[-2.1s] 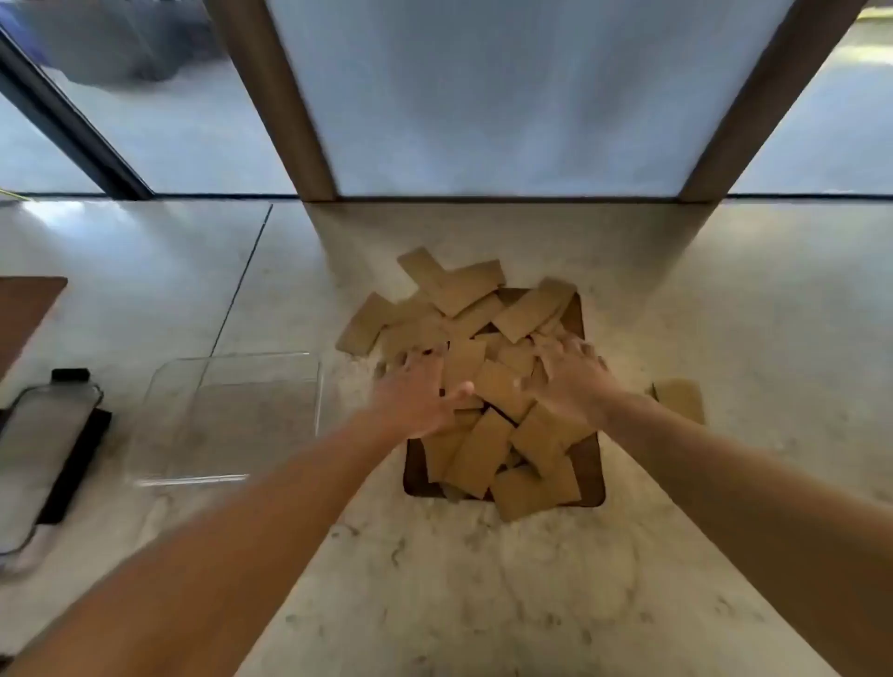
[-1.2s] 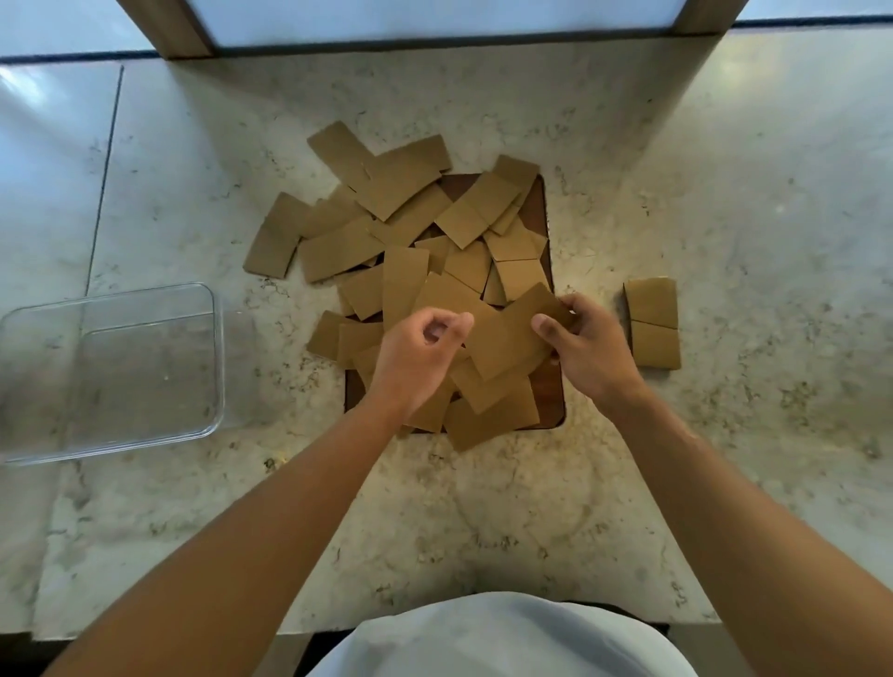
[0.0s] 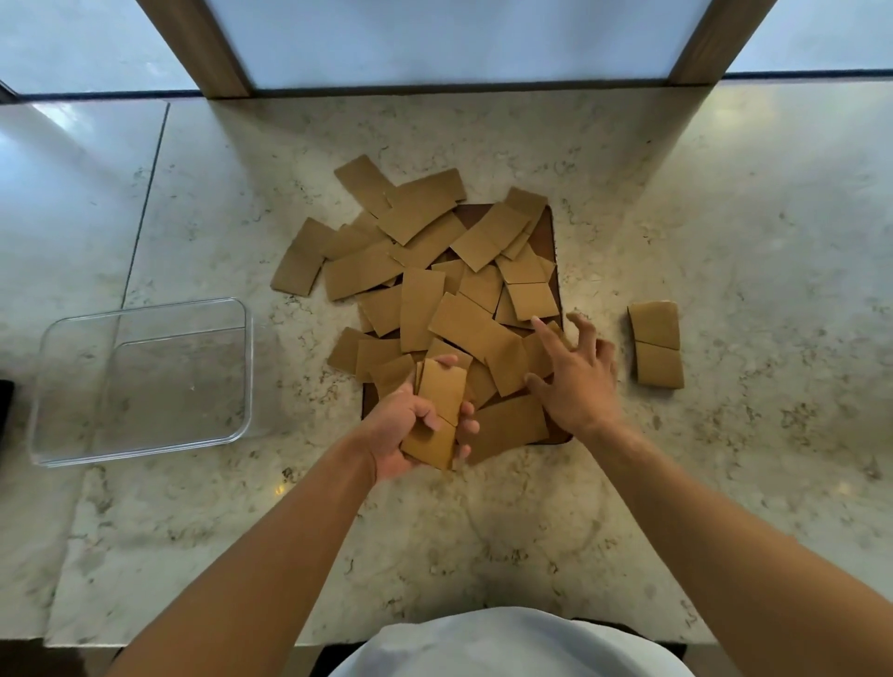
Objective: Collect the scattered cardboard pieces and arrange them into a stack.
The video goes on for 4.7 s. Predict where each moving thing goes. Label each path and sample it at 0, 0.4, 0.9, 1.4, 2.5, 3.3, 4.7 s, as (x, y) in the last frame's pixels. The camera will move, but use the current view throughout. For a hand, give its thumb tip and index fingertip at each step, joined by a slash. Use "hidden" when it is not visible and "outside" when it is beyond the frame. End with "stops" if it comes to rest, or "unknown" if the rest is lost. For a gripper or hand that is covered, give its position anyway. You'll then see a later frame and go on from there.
stack of brown cardboard sleeves: (435, 413) (434, 402) (418, 456) (385, 437) (340, 427) (401, 416) (436, 313)
brown cardboard sleeve: (519, 363) (528, 358) (421, 443) hidden hidden hidden hidden
brown cardboard sleeve: (526, 285) (526, 285) (526, 285) (526, 285) (526, 285) (526, 285) (552, 296)
left hand: (437, 432)/(465, 365) (445, 365)/(458, 367) (452, 414)/(466, 413) (386, 382)/(403, 371) (338, 381)/(344, 369) (423, 402)/(420, 376) (459, 266)/(446, 270)
right hand: (526, 379)/(538, 318) (547, 355)/(560, 346) (440, 390)/(455, 350) (523, 439)/(537, 419) (414, 385)/(470, 355) (427, 373)/(440, 343) (565, 285)/(559, 300)

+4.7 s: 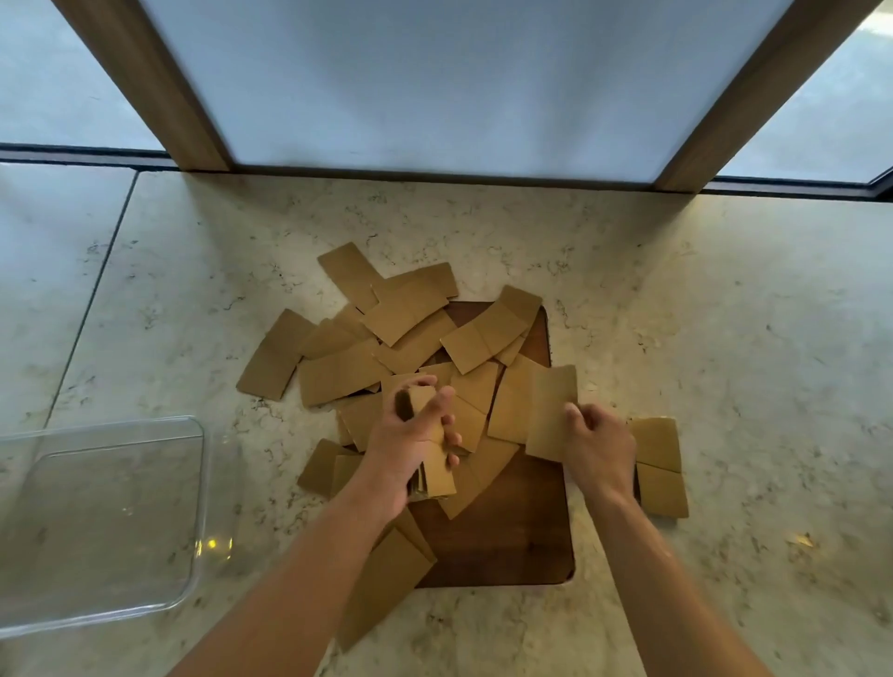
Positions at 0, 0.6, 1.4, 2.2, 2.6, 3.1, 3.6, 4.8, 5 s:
stack of brown cardboard sleeves: (428, 441) (380, 440) (410, 382) (420, 383) (431, 439) (407, 464) (358, 492) (364, 485) (357, 468)
brown cardboard sleeve: (481, 336) (481, 336) (519, 338) hidden hidden hidden hidden hidden hidden
brown cardboard sleeve: hidden hidden (518, 405) (518, 405) (521, 393) (497, 438) hidden hidden hidden
left hand: (457, 394)/(440, 385) (401, 393)/(390, 378) (413, 328)/(412, 329) (441, 332)/(426, 330) (459, 409)/(440, 376) (426, 406)/(431, 414) (360, 447)/(373, 421) (388, 462)/(414, 440) (363, 447)/(365, 398)
right hand: (565, 401)/(557, 415) (463, 396)/(504, 382) (531, 329)/(560, 319) (520, 314)/(533, 312) (496, 404)/(556, 390) (505, 421)/(498, 405) (384, 473)/(387, 443) (407, 412)/(423, 378) (427, 438)/(468, 401)

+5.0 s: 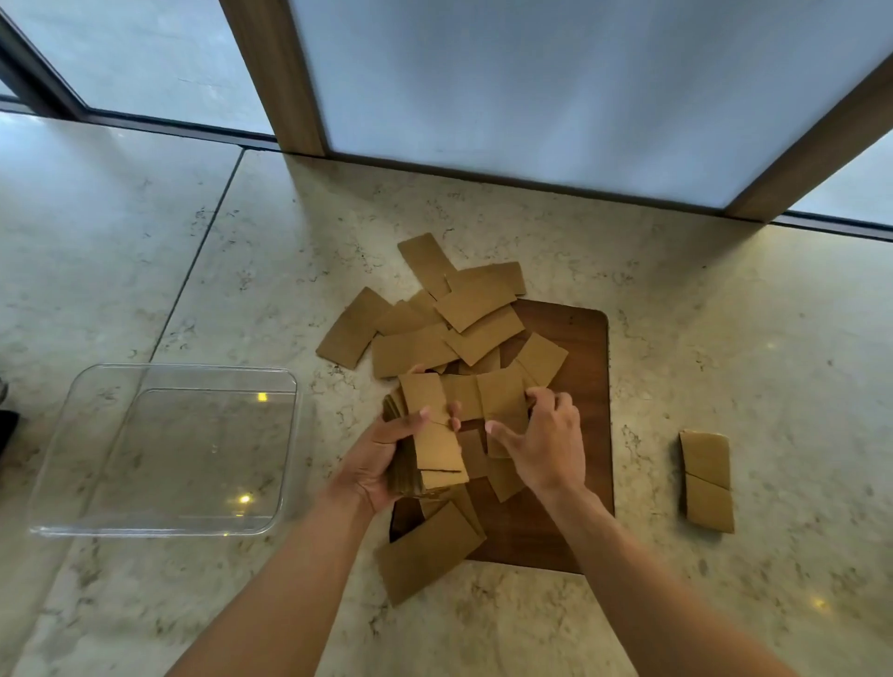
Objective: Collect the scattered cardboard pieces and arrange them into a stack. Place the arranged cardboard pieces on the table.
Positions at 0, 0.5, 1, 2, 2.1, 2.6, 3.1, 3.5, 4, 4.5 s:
stack of brown cardboard sleeves: (428, 436) (460, 415) (457, 417) (462, 450) (482, 445) (568, 381) (561, 405) (561, 407) (764, 465) (744, 478)
brown cardboard sleeve: (537, 363) (537, 363) (542, 389) hidden hidden hidden hidden hidden hidden hidden
left hand: (439, 416)/(439, 375) (481, 400)/(468, 368) (490, 384)/(479, 380) (475, 445)/(465, 415) (503, 439)/(479, 398) (566, 367)/(542, 335) (539, 368)/(548, 365) (544, 369)/(555, 376) (635, 397)/(631, 381) (751, 447)/(701, 402)
right hand: (487, 421)/(527, 393) (509, 377)/(501, 377) (550, 366)/(553, 346) (513, 441)/(508, 435) (505, 472)/(481, 472) (568, 411)/(596, 355) (607, 387)/(594, 374) (560, 437)/(564, 380) (765, 467)/(761, 448) (743, 477)/(750, 457)

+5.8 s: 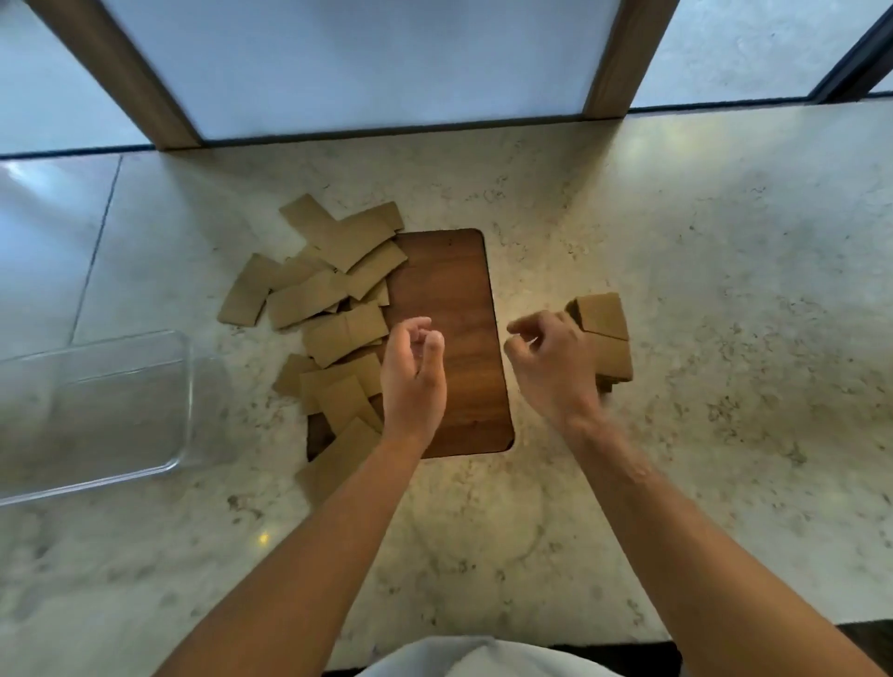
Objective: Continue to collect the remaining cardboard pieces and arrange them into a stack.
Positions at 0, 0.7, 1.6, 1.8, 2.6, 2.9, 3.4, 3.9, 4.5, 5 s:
stack of brown cardboard sleeves: (338, 463) (351, 451) (271, 436) (269, 429) (241, 433) (274, 410) (263, 393) (230, 425) (290, 397) (293, 391)
brown cardboard sleeve: (346, 403) (346, 403) (339, 406) (330, 390) hidden hidden hidden hidden hidden hidden
brown cardboard sleeve: (345, 334) (345, 334) (345, 334) (345, 334) (345, 334) (345, 334) (319, 367) (326, 384) (326, 361) (320, 372)
left hand: (436, 330)/(433, 322) (287, 455)/(298, 447) (297, 388)/(309, 400) (296, 404)/(290, 387) (248, 383)/(257, 385) (296, 400)/(302, 374) (281, 344)/(282, 348) (239, 381)/(239, 376) (316, 383)/(313, 362) (302, 367)/(304, 350)
right hand: (511, 334)/(508, 328) (358, 444)/(391, 414) (315, 395)/(325, 379) (327, 408)/(341, 375) (335, 380)/(350, 358) (317, 337)/(305, 324) (326, 347)/(327, 355) (324, 379)/(329, 364) (319, 355)/(326, 352) (311, 356)/(324, 332)

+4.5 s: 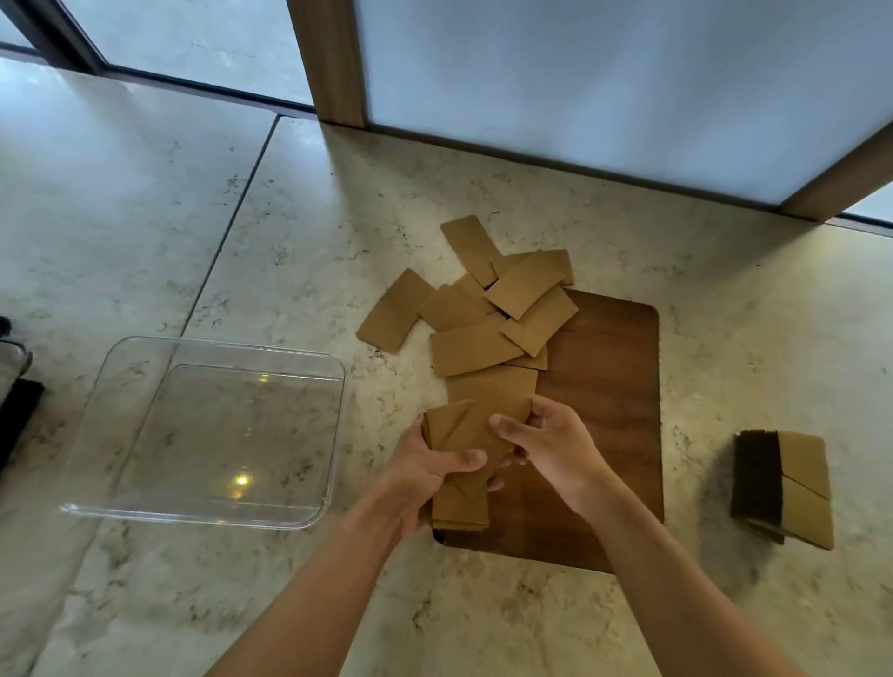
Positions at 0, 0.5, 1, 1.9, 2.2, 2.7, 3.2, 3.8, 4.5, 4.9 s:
stack of brown cardboard sleeves: (456, 466) (457, 458) (429, 436) (461, 351) (464, 357) (469, 377) (460, 385) (473, 442) (461, 392) (462, 412)
brown cardboard sleeve: (525, 285) (525, 285) (525, 285) (521, 282) (539, 286) (569, 334) (518, 361) hidden hidden hidden
brown cardboard sleeve: (540, 321) (540, 321) (540, 321) (540, 321) (540, 321) (540, 321) (540, 321) (540, 321) (548, 329) (514, 375)
left hand: (490, 460)/(473, 423) (467, 428)/(467, 406) (425, 383)/(429, 377) (480, 309)/(462, 298) (479, 308)/(468, 300) (483, 314)/(479, 316) (415, 317)/(470, 311) (506, 407)/(510, 381) (474, 332)/(472, 333) (496, 398)/(490, 349)
right hand: (491, 422)/(491, 415) (480, 420)/(493, 391) (484, 440)/(507, 406) (515, 292)/(540, 304) (514, 284)/(571, 294) (563, 316)/(553, 316) (520, 362)/(505, 324) (491, 400)/(482, 340) (568, 316)/(555, 329) (506, 381)/(516, 354)

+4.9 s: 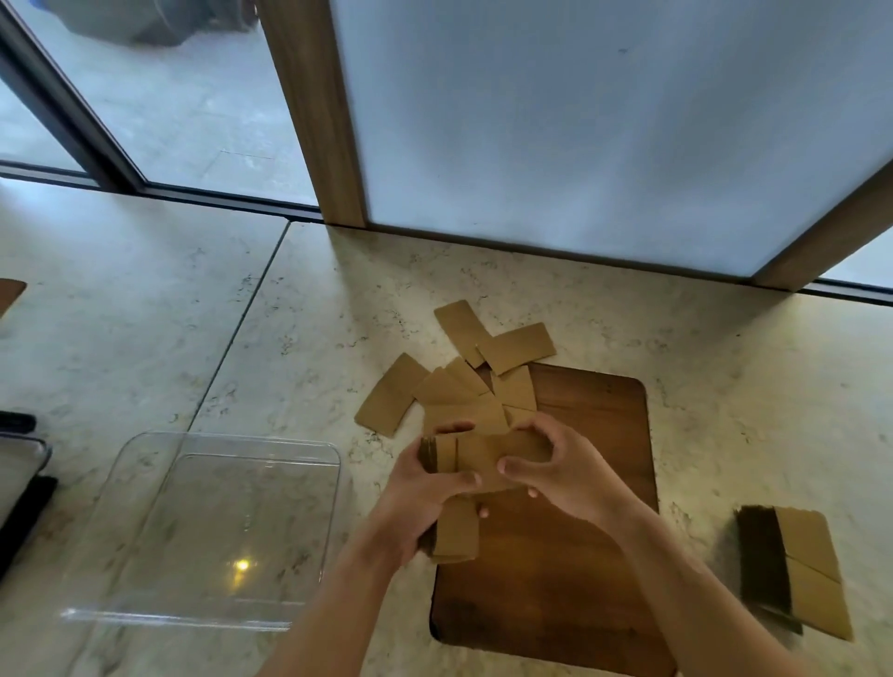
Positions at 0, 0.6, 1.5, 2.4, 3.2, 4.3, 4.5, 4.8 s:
stack of brown cardboard sleeves: (452, 498) (447, 510) (451, 501) (411, 455) (432, 457) (457, 450) (443, 449) (419, 426)
brown cardboard sleeve: (392, 394) (392, 394) (392, 394) (392, 394) (449, 418) hidden hidden hidden
brown cardboard sleeve: (516, 348) (516, 348) (516, 348) (516, 348) (516, 348) (482, 427) hidden hidden
left hand: (485, 483)/(477, 433) (460, 488)/(447, 442) (474, 485)/(474, 444) (416, 421)/(408, 402) (434, 413)/(419, 396) (464, 396)/(466, 390) (447, 416)/(440, 395) (409, 378)/(410, 373)
right hand: (494, 465)/(504, 437) (477, 432)/(472, 402) (439, 406)/(440, 390) (416, 369)/(421, 347) (461, 418)/(460, 445) (486, 403)/(468, 392) (474, 394)/(459, 386) (456, 346)/(492, 328)

